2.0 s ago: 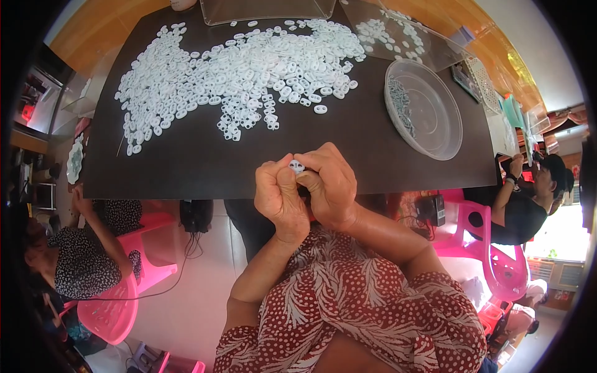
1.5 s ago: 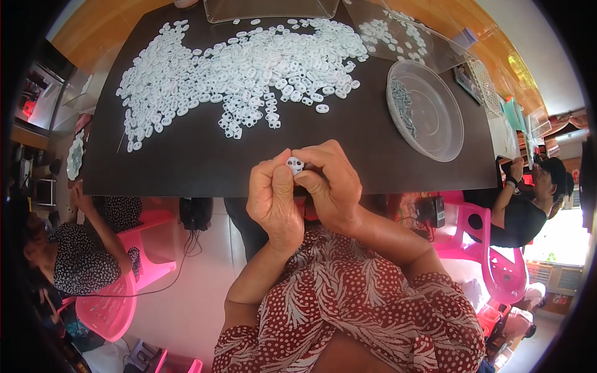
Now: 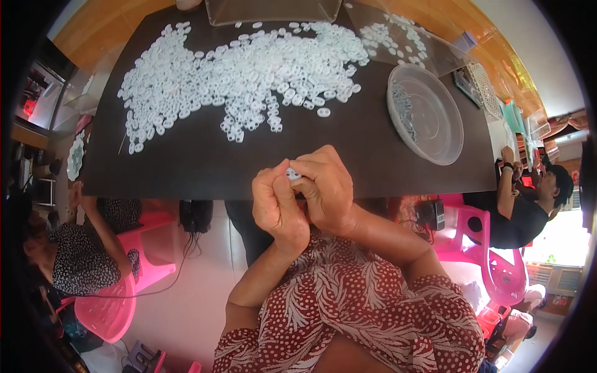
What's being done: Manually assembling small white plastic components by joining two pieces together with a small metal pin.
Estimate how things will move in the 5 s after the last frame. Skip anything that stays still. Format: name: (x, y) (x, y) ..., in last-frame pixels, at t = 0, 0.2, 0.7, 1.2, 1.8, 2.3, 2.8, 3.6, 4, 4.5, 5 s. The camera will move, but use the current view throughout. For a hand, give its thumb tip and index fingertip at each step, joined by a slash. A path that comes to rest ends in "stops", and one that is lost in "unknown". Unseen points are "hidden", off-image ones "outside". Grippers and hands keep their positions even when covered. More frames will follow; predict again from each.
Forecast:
white plastic cord lock: (293, 173) (300, 165) outside hidden hidden hidden hidden hidden hidden hidden hidden
white plastic insert piece: hidden hidden hidden hidden hidden hidden hidden (300, 123) (298, 149) (296, 162) (298, 166)
small metal spring pin: hidden hidden hidden hidden hidden hidden hidden hidden (308, 150) (304, 164) (304, 167)
left hand: (278, 180)/(284, 167) (286, 170)/(291, 157) (301, 127)/(307, 120) (280, 124)/(285, 116) (297, 111)/(303, 107) (259, 132)/(265, 120) (299, 119)/(293, 115) (295, 127)/(297, 119) (298, 149)/(299, 141) (296, 161)/(296, 156) (299, 168)/(299, 164)
right hand: (296, 176)/(295, 164) (307, 171)/(308, 161) outside (340, 81)/(335, 79) (329, 105)/(331, 105) (342, 114)/(339, 112) (344, 126)/(342, 123) (336, 140)/(336, 133) (317, 151)/(317, 143) (312, 165)/(312, 151) (310, 167)/(311, 156)

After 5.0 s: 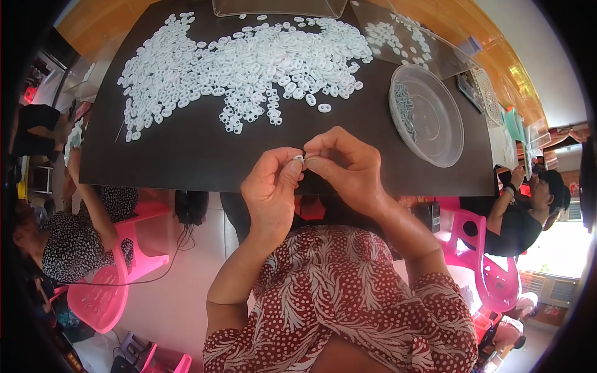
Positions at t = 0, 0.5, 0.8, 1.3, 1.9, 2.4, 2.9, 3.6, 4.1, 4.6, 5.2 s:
white plastic insert piece: (298, 159) (299, 159) (298, 159) (289, 149) (288, 151) (291, 158) (291, 158) (296, 157) (301, 158) (301, 162) (298, 164)
small metal spring pin: (305, 160) (306, 158) (302, 154) (296, 147) (294, 146) (296, 154) (295, 155) hidden hidden hidden hidden
white oval plastic shell: (324, 107) (324, 107) (324, 107) (324, 107) (307, 143) (301, 146) (297, 148) (296, 152) (299, 153) (300, 155) (297, 158)
left hand: (299, 161)/(299, 157) (299, 160)/(300, 156) (298, 161)/(301, 156) (287, 150)/(289, 139) (289, 152)/(290, 139) (292, 159)/(293, 148) (292, 159)/(290, 147) (294, 158)/(290, 140) (290, 155)/(289, 140) (288, 160)/(290, 144) (285, 165)/(287, 149)
right hand: (311, 161)/(312, 150) (310, 159)/(311, 150) (307, 159)/(309, 152) (332, 112)/(329, 104) (314, 141)/(306, 134) (309, 142)/(303, 138) (307, 146)/(300, 141) (309, 154)/(301, 146) (306, 166)/(301, 143) (307, 168)/(305, 145) (304, 171)/(300, 147)

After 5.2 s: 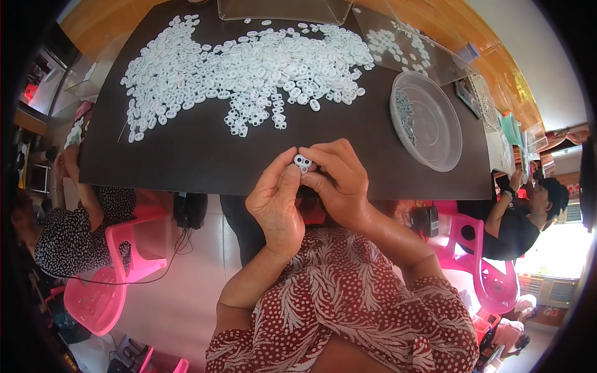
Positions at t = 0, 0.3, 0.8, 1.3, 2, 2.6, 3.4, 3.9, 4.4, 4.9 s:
left hand: (290, 168)/(292, 152) (293, 169)/(294, 152) (295, 173)/(294, 155) (296, 173)/(296, 155) (295, 175)/(293, 156) (298, 177)/(296, 160) (296, 172)/(292, 155) (293, 172)/(288, 155) (291, 169)/(288, 152) (289, 174)/(291, 159)
right hand: (309, 175)/(306, 151) (311, 175)/(307, 155) (313, 170)/(307, 156) (310, 179)/(308, 159) (311, 174)/(306, 160) (312, 171)/(307, 161) (313, 163)/(309, 152) (308, 168)/(307, 158) (307, 177)/(307, 156) (306, 181)/(306, 162)

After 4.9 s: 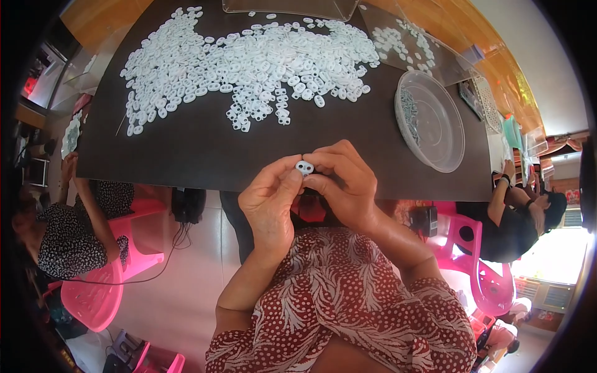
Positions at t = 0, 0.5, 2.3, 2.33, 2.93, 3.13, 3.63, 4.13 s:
right hand: (310, 178)/(311, 159) (312, 171)/(308, 160) (307, 170)/(303, 161) (307, 170)/(302, 160) (302, 182)/(299, 163) (305, 181)/(302, 162) stops

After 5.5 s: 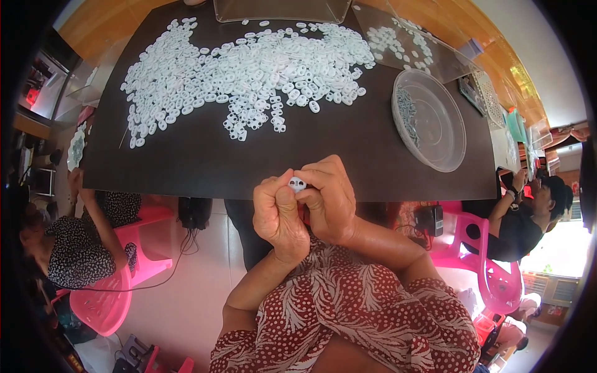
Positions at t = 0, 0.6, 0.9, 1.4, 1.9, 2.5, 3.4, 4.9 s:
white plastic insert piece: (298, 187) (297, 192) (341, 142) (440, 11) hidden hidden hidden hidden
white oval plastic shell: (297, 184) (297, 191) (341, 142) (440, 11) hidden hidden hidden hidden
white plastic insert piece: hidden hidden hidden hidden hidden (306, 96) (292, 121) hidden
left hand: (284, 190)/(293, 178) (286, 195)/(291, 183) (297, 150)/(304, 136) (304, 118)/(310, 113) (293, 105)/(305, 101) (299, 98)/(300, 93) (287, 120)/(290, 121) (298, 161)/(297, 164)
right hand: (299, 186)/(302, 173) (297, 190)/(300, 179) (346, 144)/(351, 135) (440, 12)/(439, 6) (405, 44)/(404, 35) (336, 101)/(334, 93) (315, 110)/(317, 112) (385, 140)/(385, 134)

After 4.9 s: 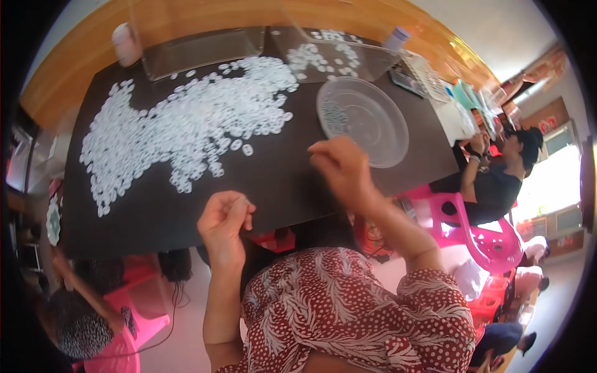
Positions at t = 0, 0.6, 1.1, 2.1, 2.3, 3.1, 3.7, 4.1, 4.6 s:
white plastic insert piece: hidden hidden (247, 203) (248, 198) (249, 199) (243, 199) (244, 199) (234, 197) (236, 196)
small metal spring pin: hidden hidden (359, 143) (256, 198) (256, 198) (249, 198) (243, 194) (238, 191) (238, 190)
white oval plastic shell: (247, 149) (247, 149) (247, 149) (247, 149) (247, 149) (247, 149) (247, 149) (247, 149) (249, 164)
left hand: (241, 198)/(242, 200) (244, 202)/(242, 202) (245, 200)/(245, 202) (249, 199)/(250, 196) (249, 199)/(250, 196) (243, 200)/(246, 197) (245, 202)/(244, 194) (235, 198)/(232, 186) (235, 197)/(233, 187)
right hand: (319, 156)/(318, 151) (362, 153)/(361, 151) (367, 148)/(367, 146) (261, 196)/(260, 188) (261, 195)/(260, 187) (253, 197)/(253, 190) (253, 193)/(256, 193) (259, 144)/(264, 142) (255, 161)/(258, 157)

